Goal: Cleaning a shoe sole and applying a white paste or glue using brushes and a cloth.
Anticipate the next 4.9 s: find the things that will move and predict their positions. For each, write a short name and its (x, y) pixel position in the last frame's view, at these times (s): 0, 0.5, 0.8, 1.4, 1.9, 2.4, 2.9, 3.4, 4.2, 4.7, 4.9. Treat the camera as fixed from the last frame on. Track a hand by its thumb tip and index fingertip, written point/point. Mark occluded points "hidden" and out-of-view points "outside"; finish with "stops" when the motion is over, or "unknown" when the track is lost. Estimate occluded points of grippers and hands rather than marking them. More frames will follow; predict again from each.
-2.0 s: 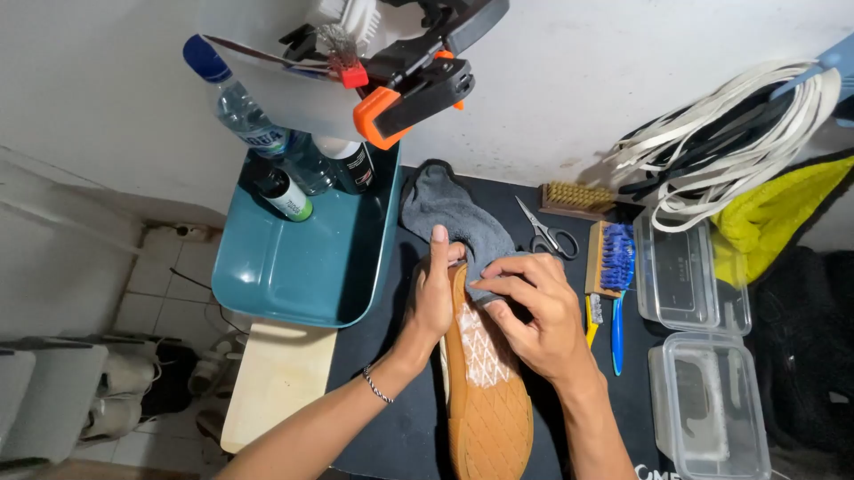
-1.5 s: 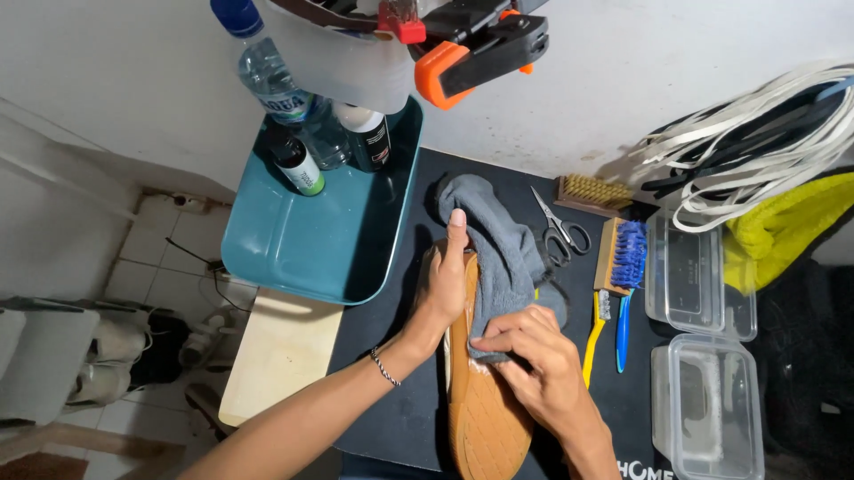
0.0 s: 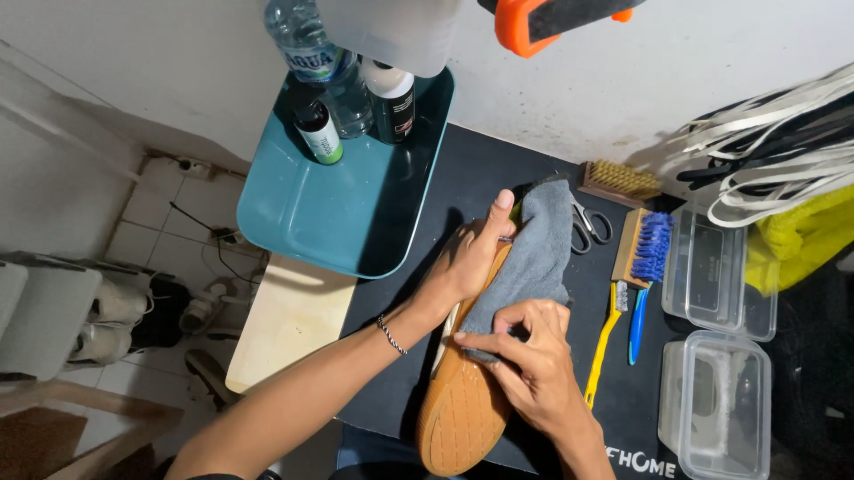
shoe with tan rubber sole: (467, 367) (477, 359) (475, 360) (474, 363) (471, 360) (463, 357) (474, 347) (481, 348) (497, 357) (490, 355) (488, 356)
gray and yellow microfiber cloth: (536, 260) (557, 274) (548, 250) (548, 320) (556, 297) (540, 317) (560, 322) (563, 320) (565, 319) (557, 322) (554, 320)
left hand: (503, 191)/(486, 247) (505, 198)/(514, 268) (508, 198)/(510, 264) (512, 204)/(521, 274) (513, 200)/(527, 274) (525, 208)/(525, 276) (483, 193)/(529, 262) (485, 205)/(530, 266) (473, 222)/(525, 273) (480, 212)/(524, 271) (485, 211)/(523, 272)
right hand: (481, 345)/(457, 332) (611, 323)/(595, 320) (524, 293)/(521, 288) (527, 393)/(507, 387) (548, 332)/(540, 321) (510, 383)/(486, 372) (576, 366)/(561, 354) (583, 361)/(565, 351) (590, 370)/(568, 350) (533, 379)/(534, 373) (519, 382)/(525, 377)

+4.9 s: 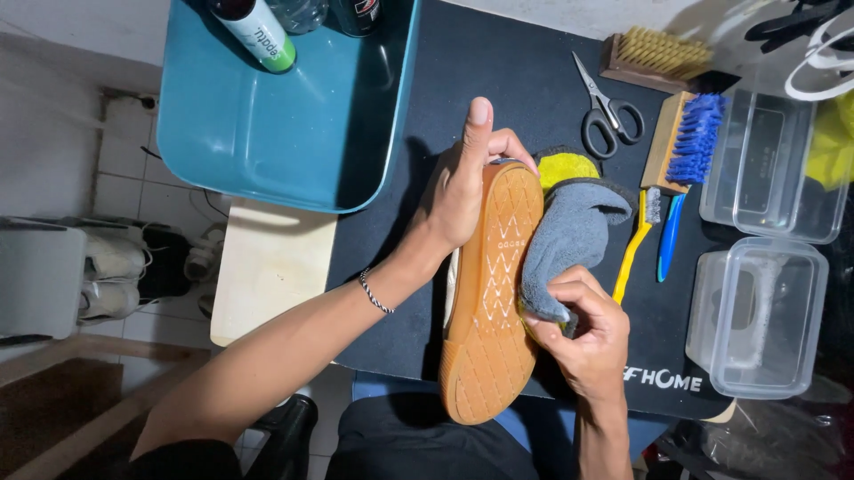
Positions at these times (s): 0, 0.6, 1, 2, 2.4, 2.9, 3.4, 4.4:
shoe with tan rubber sole: (492, 291) (489, 290) (494, 292) (491, 297) (493, 299) (480, 297) stops
gray and yellow microfiber cloth: (570, 240) (569, 220) (580, 232) (572, 227) (581, 223) (567, 224) (565, 224) (561, 220)
left hand: (477, 109)/(531, 187) (483, 102)/(536, 180) (489, 101)/(548, 179) (495, 110)/(542, 192) (508, 111)/(538, 197) (522, 111)/(534, 202) (518, 110)/(531, 198) (523, 108)/(542, 193)
right hand: (531, 312)/(537, 306) (529, 257)/(535, 259) (601, 263)/(587, 260) (515, 295)/(540, 273) (572, 257)/(582, 253) (529, 279)/(522, 267) (533, 282)/(520, 255) (537, 273)/(517, 271)

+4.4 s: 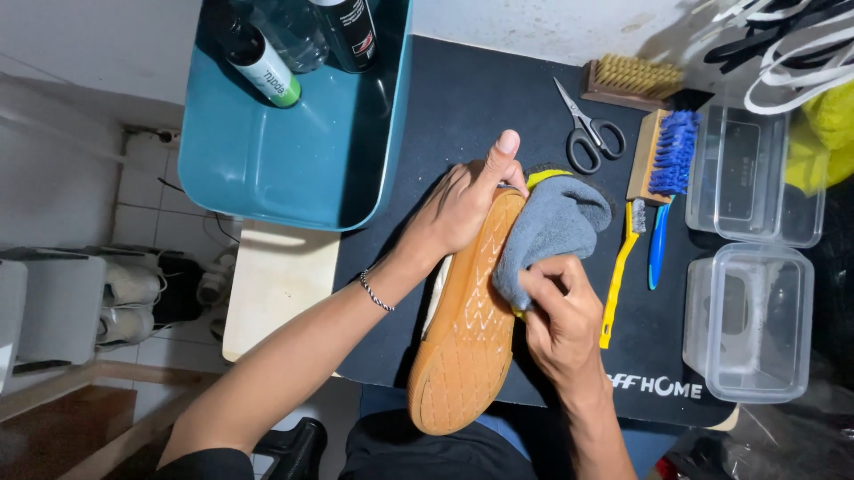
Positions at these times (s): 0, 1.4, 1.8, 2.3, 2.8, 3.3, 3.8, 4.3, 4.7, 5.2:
gray and yellow microfiber cloth: (550, 233) (548, 240) (549, 243) (549, 250) (545, 245) (546, 246) (544, 251) (540, 263) (537, 284) (566, 293)
left hand: (502, 133)/(529, 209) (505, 141)/(530, 216) (507, 143)/(527, 211) (512, 147)/(519, 220) (513, 146)/(524, 220) (514, 143)/(525, 219) (512, 144)/(511, 225) (509, 146)/(521, 222) (494, 141)/(528, 221) (474, 145)/(538, 222)
right hand: (530, 285)/(510, 283) (512, 300)/(504, 283) (512, 320)/(496, 309) (513, 329)/(502, 288) (532, 304)/(501, 293) (532, 309)/(503, 294) (506, 321)/(499, 283) (516, 319)/(535, 351) (533, 343)/(562, 371) (621, 316)/(569, 284)

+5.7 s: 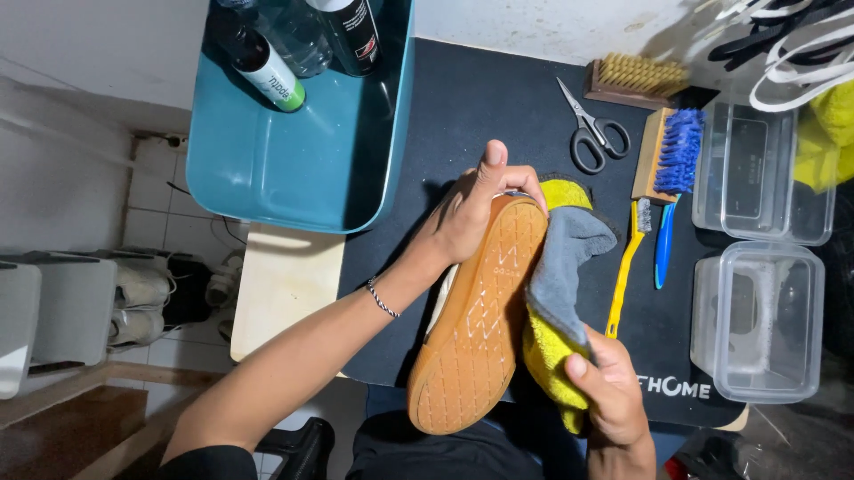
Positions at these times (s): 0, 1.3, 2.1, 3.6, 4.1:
gray and yellow microfiber cloth: (563, 283) (556, 259) (556, 256) (554, 263) (555, 264)
left hand: (494, 151)/(542, 222) (517, 153)/(543, 224) (525, 152)/(547, 227) stops
right hand: (570, 357)/(540, 329) (530, 286)/(527, 263) (537, 311)/(519, 305) (524, 336)/(512, 310) (513, 325)/(499, 316)

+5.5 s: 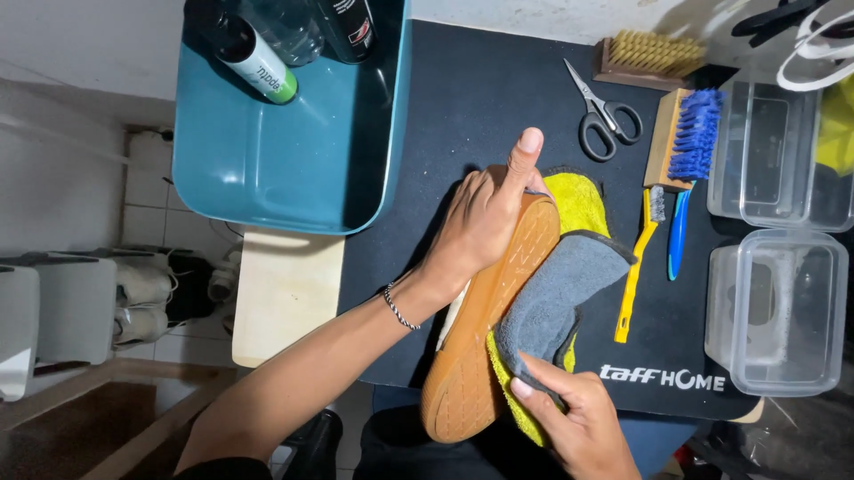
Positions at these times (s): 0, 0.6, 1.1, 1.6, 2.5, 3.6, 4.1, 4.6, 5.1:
shoe with tan rubber sole: (483, 315) (478, 315) (483, 312) (478, 312) (487, 311) (492, 306) (486, 288) stops
gray and yellow microfiber cloth: (558, 293) (554, 299) (563, 285) (559, 277) (567, 280) (568, 271) (554, 265) (566, 272) (558, 267)
left hand: (529, 141)/(549, 217) (531, 142)/(538, 227) (531, 139)/(545, 222) (535, 143)/(543, 222) (526, 138)/(549, 219) (493, 130)/(557, 206) (478, 112)/(540, 188) stops
right hand: (514, 382)/(500, 357) (514, 390)/(495, 363) (511, 365)/(522, 325) (518, 346)/(504, 337) (553, 325)/(550, 304) (575, 283)/(577, 273) (520, 325)/(544, 286) (561, 294)/(568, 277) (524, 305)/(551, 268)

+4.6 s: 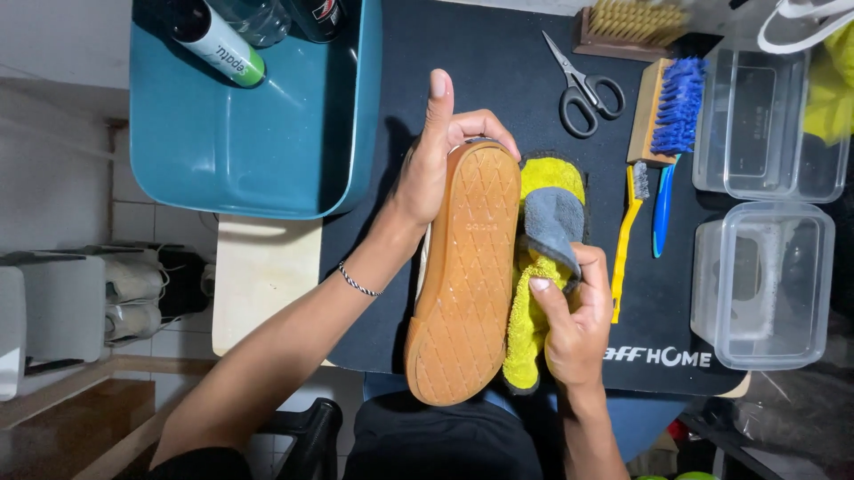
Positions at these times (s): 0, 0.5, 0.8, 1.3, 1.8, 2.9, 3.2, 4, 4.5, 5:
shoe with tan rubber sole: (466, 271) (461, 272) (461, 274) (467, 277) (467, 278) (469, 286) (470, 287) (459, 289) stops
gray and yellow microfiber cloth: (546, 253) (537, 248) (536, 247) (547, 252) (548, 254) (555, 252) (556, 251) (527, 224) (536, 236) (536, 234)
left hand: (440, 82)/(516, 166) (443, 86)/(516, 168) (452, 88)/(518, 172) (446, 97)/(522, 171) (433, 100)/(523, 173) (443, 102)/(534, 179) (467, 113)/(526, 188) (482, 102)/(533, 174) (475, 102)/(531, 179) (484, 104)/(533, 179)
right hand: (541, 276)/(549, 259) (504, 288)/(531, 249) (511, 286)/(531, 256) (537, 286)/(544, 260) (557, 285)/(554, 254) (568, 268)/(570, 267) (552, 289)/(557, 273) (490, 261)/(510, 254) (511, 257)/(517, 260) (529, 267)/(515, 261)

